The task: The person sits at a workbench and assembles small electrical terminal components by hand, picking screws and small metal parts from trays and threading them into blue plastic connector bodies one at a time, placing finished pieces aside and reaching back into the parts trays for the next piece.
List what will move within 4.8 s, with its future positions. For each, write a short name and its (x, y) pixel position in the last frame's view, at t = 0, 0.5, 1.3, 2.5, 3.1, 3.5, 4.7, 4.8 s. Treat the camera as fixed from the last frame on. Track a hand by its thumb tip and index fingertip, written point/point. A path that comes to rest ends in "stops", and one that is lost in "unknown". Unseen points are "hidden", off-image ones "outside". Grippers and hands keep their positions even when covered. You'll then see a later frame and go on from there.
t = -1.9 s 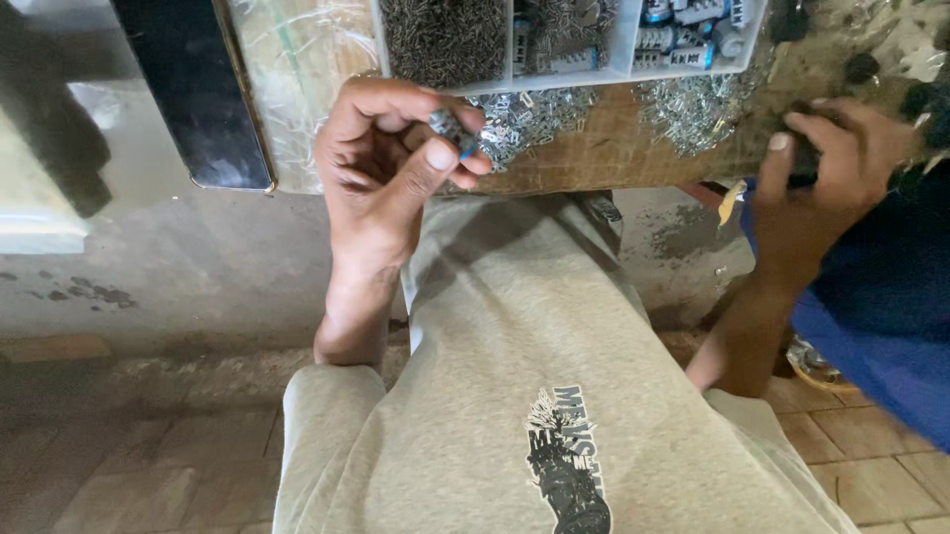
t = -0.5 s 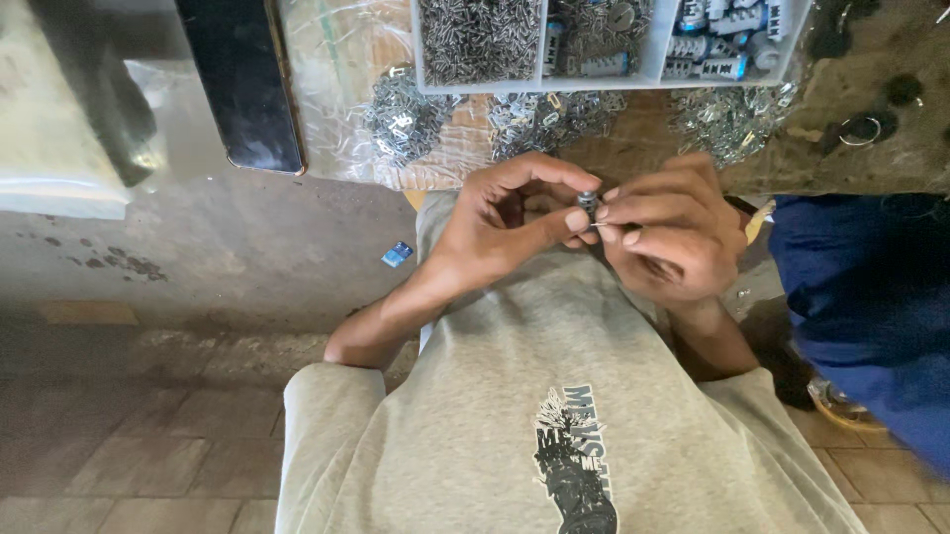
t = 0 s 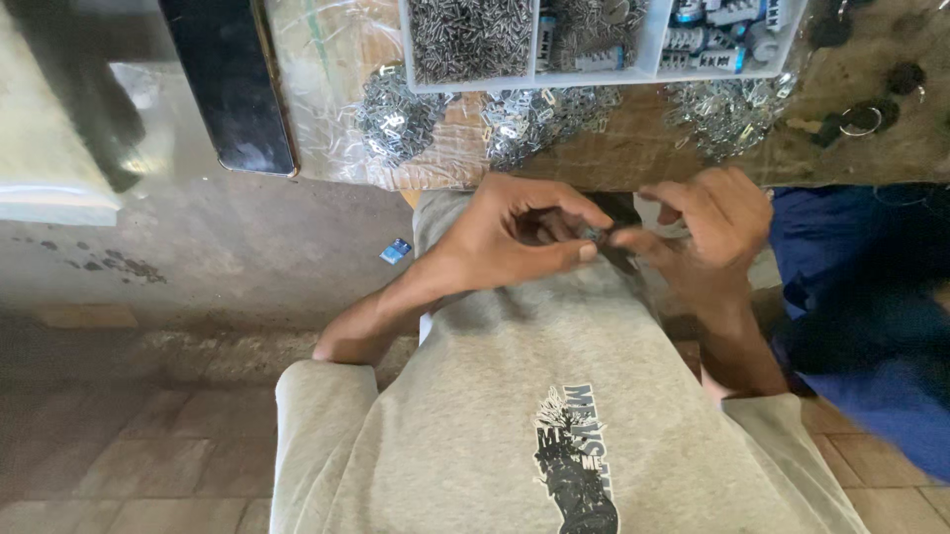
grey lock cylinder with blue end: (594, 237) (579, 208) (549, 247) (545, 253) (516, 200) (528, 214) (341, 179) (345, 185)
left hand: (589, 256)/(603, 227) (573, 221)/(584, 189) (544, 259)/(555, 236) (535, 254)/(545, 232) (511, 209)/(517, 183) (517, 215)/(524, 189) (340, 185)/(318, 162) (347, 190)/(327, 168)
right hand: (617, 229)/(652, 195) (631, 191)/(644, 201) (557, 249)/(587, 188) (546, 250)/(574, 236) (549, 206)/(556, 203) (527, 205)/(543, 216) (418, 212)/(417, 146) (427, 212)/(427, 155)

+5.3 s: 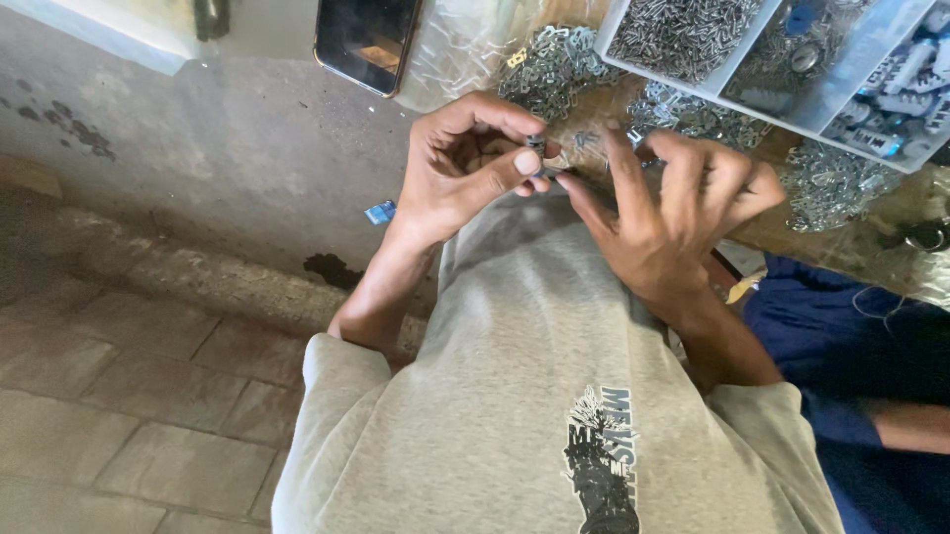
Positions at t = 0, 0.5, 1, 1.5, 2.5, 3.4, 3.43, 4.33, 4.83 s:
grey lock cylinder with blue end: (536, 153) (565, 179) (578, 180) (551, 148) (628, 186) (704, 239) (706, 238) (711, 219) (714, 234)
black-headed key with ring: (920, 236) (920, 236) (920, 236) (920, 236) (920, 236) (920, 236) (920, 236) (713, 219) (736, 262)
left hand: (527, 158)/(531, 125) (556, 183)/(565, 153) (575, 190)/(586, 161) (545, 153)/(548, 120) (616, 192)/(627, 160) (697, 246)/(710, 226) (699, 242)/(711, 221) (698, 238)/(723, 204) (685, 231)/(692, 183)
right hand: (565, 185)/(614, 139) (601, 183)/(607, 182) (590, 188)/(601, 196) (575, 186)/(595, 163) (661, 187)/(668, 183) (755, 245)/(784, 228) (779, 240)/(803, 222) (779, 222)/(757, 199) (771, 258)/(771, 181)

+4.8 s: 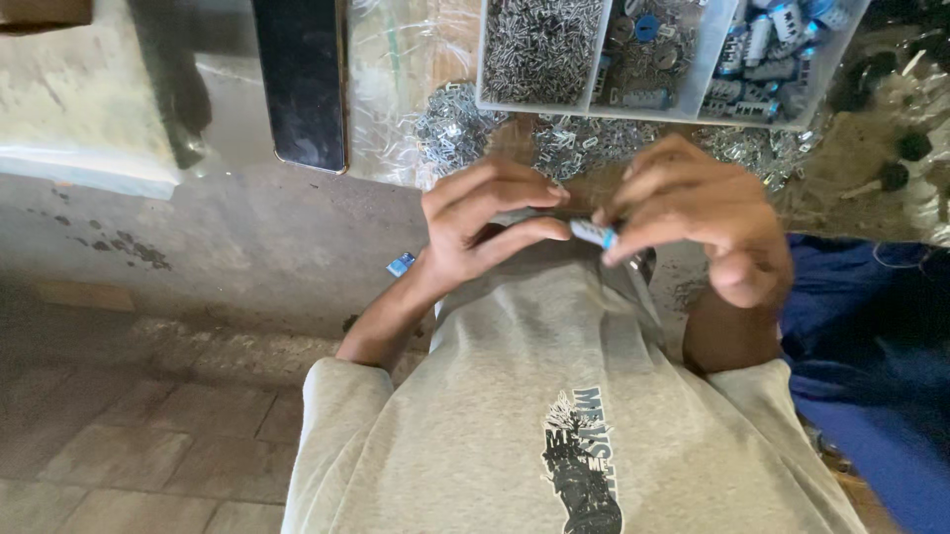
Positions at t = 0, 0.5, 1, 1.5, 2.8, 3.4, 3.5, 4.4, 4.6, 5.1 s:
black-headed key with ring: (629, 252) (756, 216) (877, 182) (813, 204) stops
grey lock cylinder with blue end: hidden hidden hidden hidden (429, 67) (518, 97) (520, 101) (520, 114) stops
left hand: (565, 236)/(555, 195) (552, 159)/(543, 136) (592, 33)/(595, 56) (631, 79)/(626, 50) (416, 73)/(424, 51) (510, 104)/(507, 69) (511, 109)/(509, 72) (517, 116)/(518, 82) (515, 115)/(516, 82) (511, 122)/(511, 89)
right hand: (634, 244)/(635, 176) outside (862, 214)/(887, 189) (746, 131)/(766, 106) (559, 59)/(544, 29) (533, 80)/(550, 88) (538, 88)/(552, 93) (536, 101)/(557, 103) (542, 102)/(549, 103) (534, 114)/(547, 107)

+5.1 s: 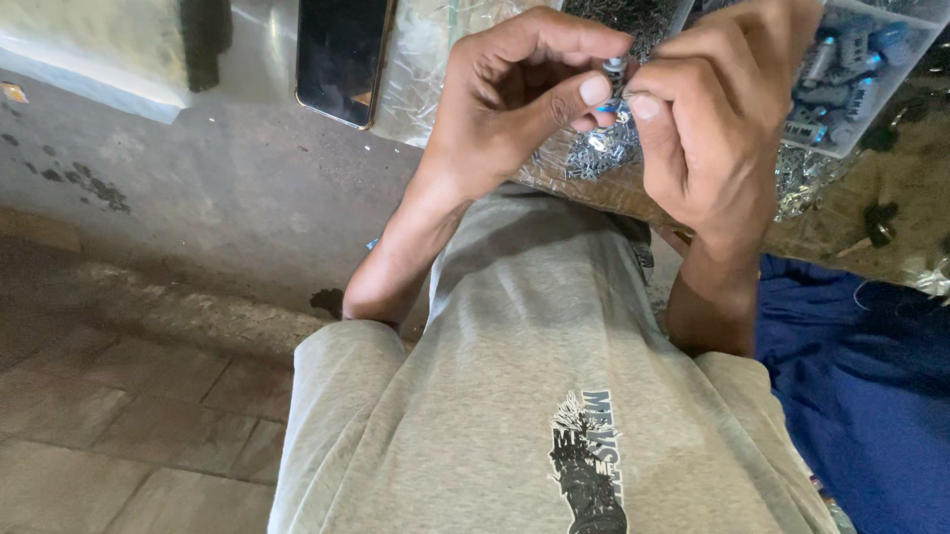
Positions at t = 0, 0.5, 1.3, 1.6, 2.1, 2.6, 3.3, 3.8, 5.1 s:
grey lock cylinder with blue end: (612, 85) (610, 92) (612, 84) (611, 88) (586, 66) (594, 51) (605, 67) (607, 82) (598, 74)
left hand: (600, 89)/(609, 54) (602, 97)/(606, 66) (595, 92)/(599, 57) (597, 98)/(605, 61) (566, 71)/(568, 35) (581, 63)/(582, 32) (593, 73)/(600, 36) (595, 92)/(606, 60) (576, 74)/(585, 37)
right hand: (630, 84)/(643, 79) (623, 101)/(642, 92) (638, 98)/(644, 84) (635, 108)/(646, 94) (652, 59)/(655, 22) (662, 51)/(664, 30) (629, 70)/(638, 64) (629, 91)/(650, 90) (903, 130)/(908, 106)

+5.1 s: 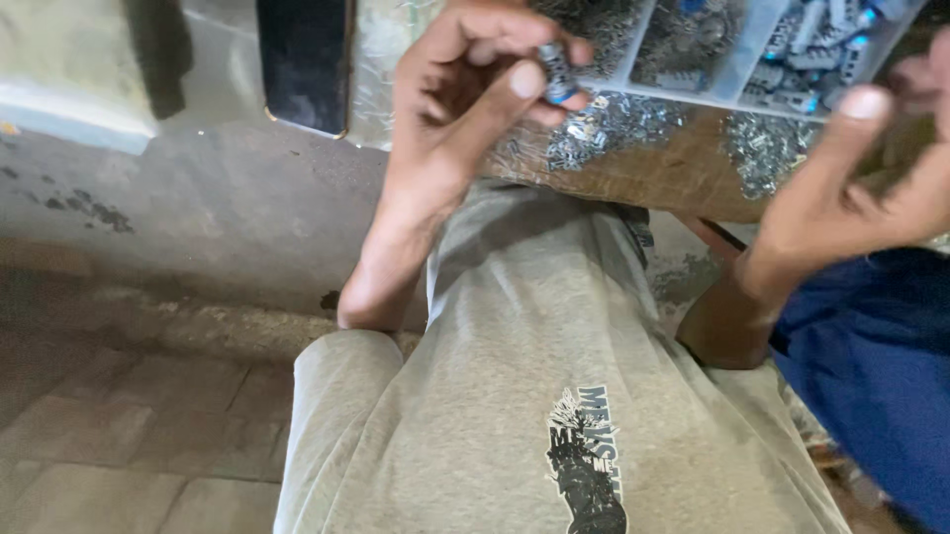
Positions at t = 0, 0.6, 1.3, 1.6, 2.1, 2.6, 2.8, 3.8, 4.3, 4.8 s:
grey lock cylinder with blue end: (557, 73) (631, 190) (662, 224) (652, 231) (624, 247) (551, 252) (537, 234) (578, 248) (562, 210) (587, 216)
left hand: (533, 75)/(538, 36) (620, 194)/(625, 165) (647, 229)/(663, 204) (638, 235)/(653, 207) (615, 253)/(632, 223) (549, 252)/(559, 228) (531, 236)/(537, 209) (564, 254)/(577, 240) (556, 213)/(565, 188) (583, 222)/(592, 195)
right hand: (894, 99)/(900, 70) (707, 204)/(738, 171) (689, 225)/(709, 228) (675, 230)/(688, 228) (641, 255)/(667, 265) (583, 232)/(625, 163) (584, 211)/(620, 176) (583, 254)/(621, 215) (612, 200)/(612, 192) (629, 176)/(633, 169)

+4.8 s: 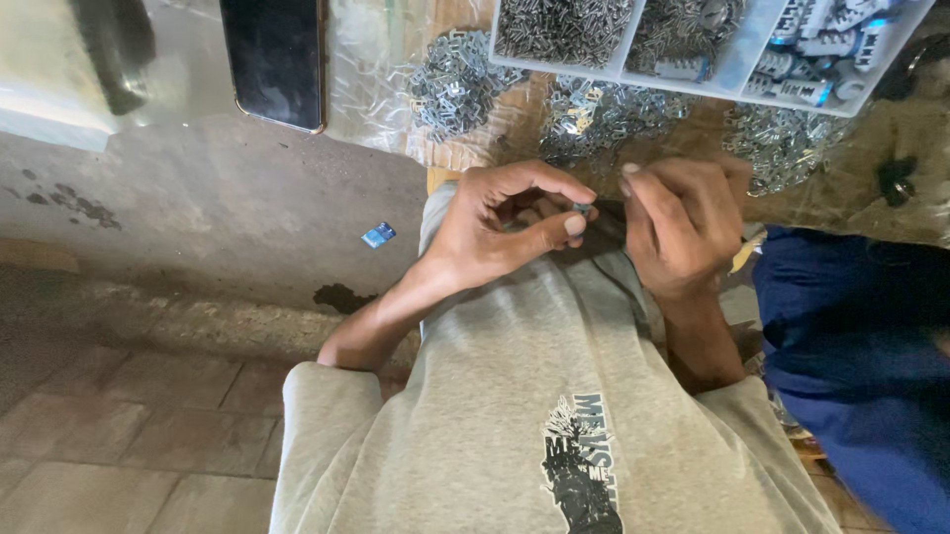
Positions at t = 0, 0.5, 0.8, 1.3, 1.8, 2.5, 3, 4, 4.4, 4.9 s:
grey lock cylinder with blue end: (579, 218) (585, 217) (582, 252) (571, 222) (596, 218) (506, 230) (460, 208) (475, 202) (391, 212) (393, 193)
left hand: (574, 225)/(584, 196) (582, 224)/(593, 197) (580, 262)/(587, 243) (567, 228)/(578, 206) (588, 224)/(601, 197) (501, 234)/(508, 214) (452, 209)/(454, 182) (467, 203)/(471, 177) (386, 212)/(375, 191) (390, 196)/(376, 173)
right hand: (624, 175)/(627, 169) (594, 213)/(629, 239) (584, 254)/(623, 228) (616, 200)/(632, 198) (627, 211)/(645, 212) (513, 230)/(544, 176) (494, 193)/(503, 193) (478, 193)/(484, 190) (415, 201)/(416, 159) (460, 184)/(452, 175)

